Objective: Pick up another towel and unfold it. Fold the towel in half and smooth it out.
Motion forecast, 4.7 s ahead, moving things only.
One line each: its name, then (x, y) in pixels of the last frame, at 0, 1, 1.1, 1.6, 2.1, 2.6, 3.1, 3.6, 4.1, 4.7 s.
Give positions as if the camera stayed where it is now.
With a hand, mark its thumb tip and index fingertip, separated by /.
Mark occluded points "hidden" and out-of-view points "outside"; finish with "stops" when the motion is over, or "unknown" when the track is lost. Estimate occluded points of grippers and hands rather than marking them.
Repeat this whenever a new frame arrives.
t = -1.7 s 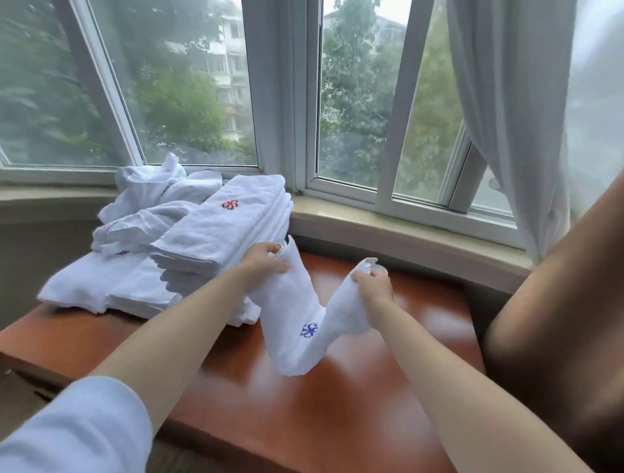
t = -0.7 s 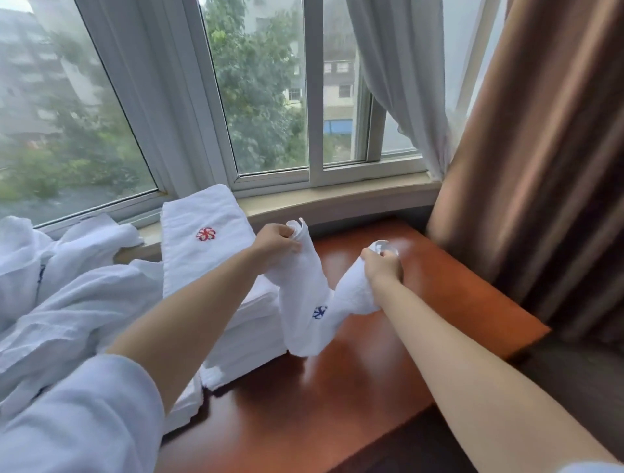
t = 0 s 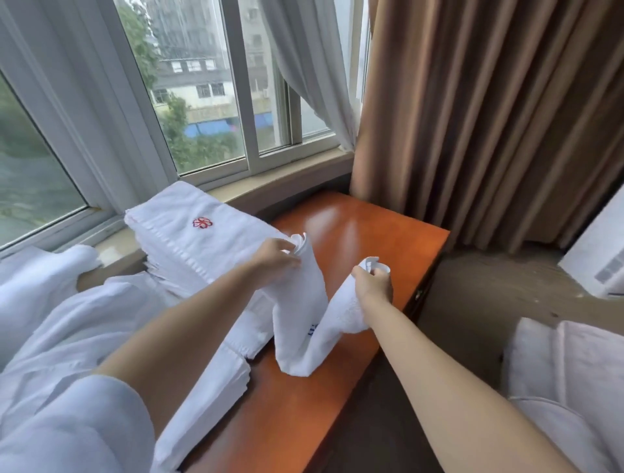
white towel with blue flower logo: (310, 324) (172, 472) (159, 467) (71, 382) (124, 342) (123, 332) (108, 334) (92, 337) (128, 343) (96, 344)
white towel with red flower logo: (78, 330) (78, 330) (78, 330) (78, 330) (78, 330) (78, 330) (78, 330) (78, 330) (78, 330) (5, 383)
left hand: (297, 259)/(301, 256) (176, 348)/(179, 347) (166, 335)/(168, 335) (114, 278)/(110, 284) (122, 274)/(117, 277) (116, 256)/(124, 258) (125, 265)/(125, 264) (121, 280)/(142, 270) (126, 328)/(154, 280) (91, 296)/(94, 293)
right hand: (355, 270)/(358, 275) (274, 385)/(280, 386) (268, 381)/(270, 385) (201, 347)/(201, 352) (221, 380)/(244, 377) (211, 383)/(222, 376) (196, 341)/(227, 330) (121, 291)/(156, 288) (173, 331)/(189, 324) (145, 309)/(157, 308)

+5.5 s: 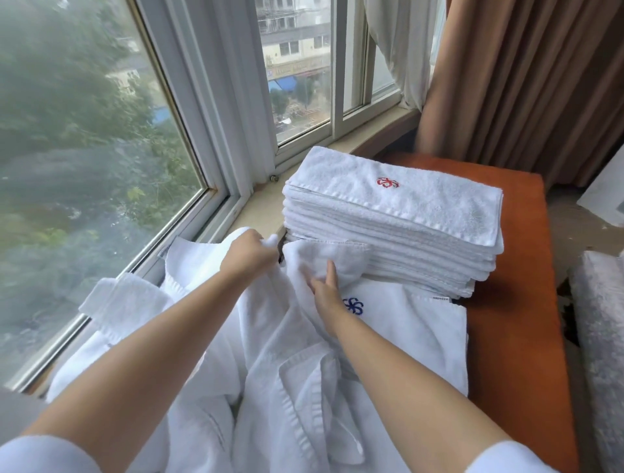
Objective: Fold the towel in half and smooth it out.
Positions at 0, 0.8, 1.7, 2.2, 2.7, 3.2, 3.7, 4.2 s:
white towel with blue flower logo: (363, 314) (340, 301) stops
white towel with red flower logo: (288, 375) (293, 369) (382, 381) (393, 342) (490, 382) (571, 409) (592, 329) (573, 220)
left hand: (270, 238)/(263, 255) (305, 248)/(296, 249) (368, 298)/(367, 297) (385, 245)/(391, 242) (455, 311)/(446, 297) (518, 347)/(495, 310) (541, 266)/(550, 265) (526, 215)/(532, 212)
right hand: (314, 280)/(327, 260) (323, 276)/(316, 283) (440, 290)/(465, 285) (430, 297)/(412, 295) (552, 341)/(547, 327) outside outside/(608, 230) (571, 169)/(558, 155)

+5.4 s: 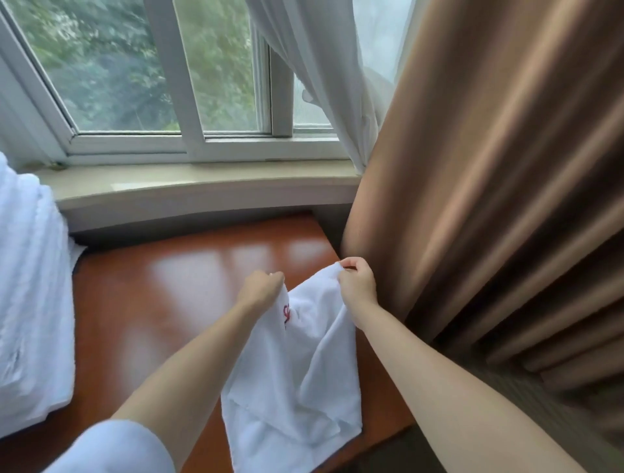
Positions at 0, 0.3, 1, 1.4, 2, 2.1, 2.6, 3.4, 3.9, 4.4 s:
white towel with red flower logo: (295, 371) (311, 342) (333, 327) (262, 270) (267, 271) (267, 270) (274, 287) (299, 296) stops
left hand: (274, 279)/(273, 291) (279, 263)/(281, 273) (269, 312)/(265, 324) (267, 323)/(242, 326) (268, 324)/(254, 339) (268, 321)/(247, 335) (280, 399)/(259, 381) (319, 364)/(316, 369) (323, 346)/(306, 344) (312, 336)/(318, 357)
right hand: (343, 275)/(337, 264) (344, 254)/(339, 246) (303, 238)/(281, 234) (284, 300)/(267, 285) (301, 309)/(290, 294) (308, 299)/(298, 298) (320, 271)/(314, 271) (338, 249)/(337, 253) (335, 252)/(346, 250) (338, 269)/(350, 273)

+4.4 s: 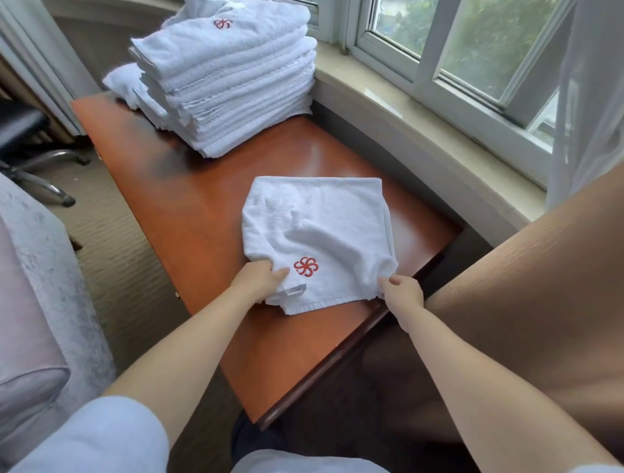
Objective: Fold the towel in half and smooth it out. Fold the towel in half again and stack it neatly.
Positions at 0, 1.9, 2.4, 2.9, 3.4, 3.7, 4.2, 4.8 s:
white towel with red flower logo: (320, 240) (311, 286) (308, 289) (306, 285) (307, 279) (306, 282) (299, 212) (286, 216)
left hand: (287, 269)/(272, 282) (213, 351)/(214, 356) (196, 344)/(197, 345) (192, 344)/(198, 344) (197, 321)/(203, 323) (197, 329)/(198, 333) (159, 136)/(142, 146) (138, 107)/(152, 114)
right hand: (385, 279)/(386, 293) (420, 300)/(413, 308) (415, 300)/(407, 309) (400, 306)/(404, 309) (400, 302)/(396, 300) (394, 313)/(393, 319) (414, 116)/(414, 123) (425, 128)/(427, 127)

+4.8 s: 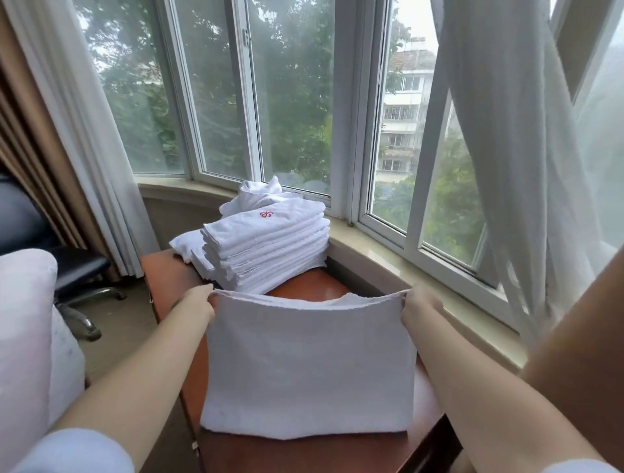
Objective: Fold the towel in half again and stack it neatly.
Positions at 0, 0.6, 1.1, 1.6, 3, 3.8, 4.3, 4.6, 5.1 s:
white towel with red flower logo: (308, 363) (304, 302) (306, 400) (304, 401) (313, 392) (296, 383) (296, 378) (297, 373) (293, 384)
left hand: (210, 279)/(216, 281) (210, 293)/(199, 298) (209, 453)/(198, 453) (226, 388)/(209, 394) (186, 359)/(191, 361) (226, 365)/(211, 370) (220, 391)/(209, 399) (211, 367)/(202, 371) (228, 387)/(213, 393)
right hand: (412, 292)/(413, 293) (412, 288)/(406, 299) (411, 420)/(421, 427) (383, 378)/(392, 391) (427, 348)/(423, 342) (374, 367)/(377, 369) (380, 367)/(386, 377) (392, 358)/(389, 367) (367, 395)/(373, 392)

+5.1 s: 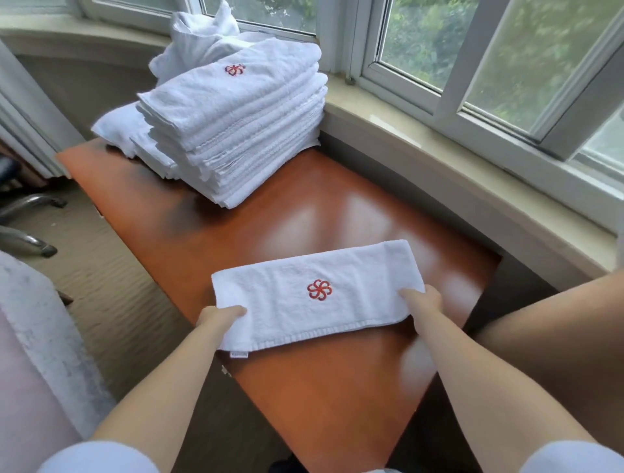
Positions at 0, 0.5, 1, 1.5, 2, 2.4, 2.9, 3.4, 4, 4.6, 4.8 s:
white towel with red flower logo: (318, 295) (287, 303) (167, 261) (116, 180) (86, 98) (103, 66) (129, 71) (146, 62) (151, 80) (190, 113) (194, 115)
left hand: (244, 309)/(227, 315) (207, 261)/(209, 257) (92, 204)/(90, 202) (68, 100)/(87, 104) (87, 39)/(92, 44) (115, 20)/(117, 27) (140, 30)/(140, 32) (166, 36)/(163, 37) (185, 51)/(195, 48) (220, 80)/(238, 72) (230, 75)/(242, 66)
right hand: (401, 294)/(406, 290) (366, 260)/(376, 246) (235, 200)/(239, 194) (153, 101)/(166, 104) (112, 52)/(113, 48) (133, 39)/(135, 38) (144, 39)/(154, 47) (150, 55)/(147, 57) (146, 74)/(135, 70) (149, 133)/(155, 148) (160, 139)/(162, 163)

